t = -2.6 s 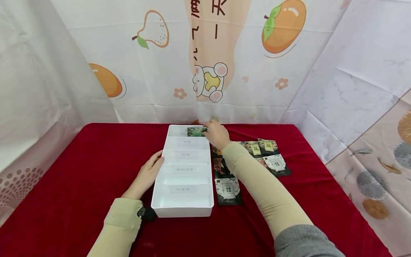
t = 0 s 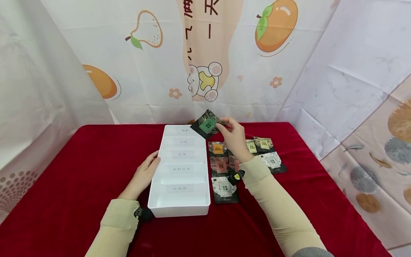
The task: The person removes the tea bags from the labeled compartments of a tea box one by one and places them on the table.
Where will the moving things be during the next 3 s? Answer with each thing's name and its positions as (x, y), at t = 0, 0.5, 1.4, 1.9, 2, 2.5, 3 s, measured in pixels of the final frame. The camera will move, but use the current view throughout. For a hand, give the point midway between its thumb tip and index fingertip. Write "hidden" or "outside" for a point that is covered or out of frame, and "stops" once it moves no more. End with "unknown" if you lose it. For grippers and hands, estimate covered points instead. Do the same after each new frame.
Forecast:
dark tea bag with green label: (207, 124) (213, 138) (233, 168) (242, 179) (243, 180) (247, 184) (247, 185)
right hand: (216, 122) (222, 131) (237, 156) (244, 167) (245, 168) (250, 172) (250, 174)

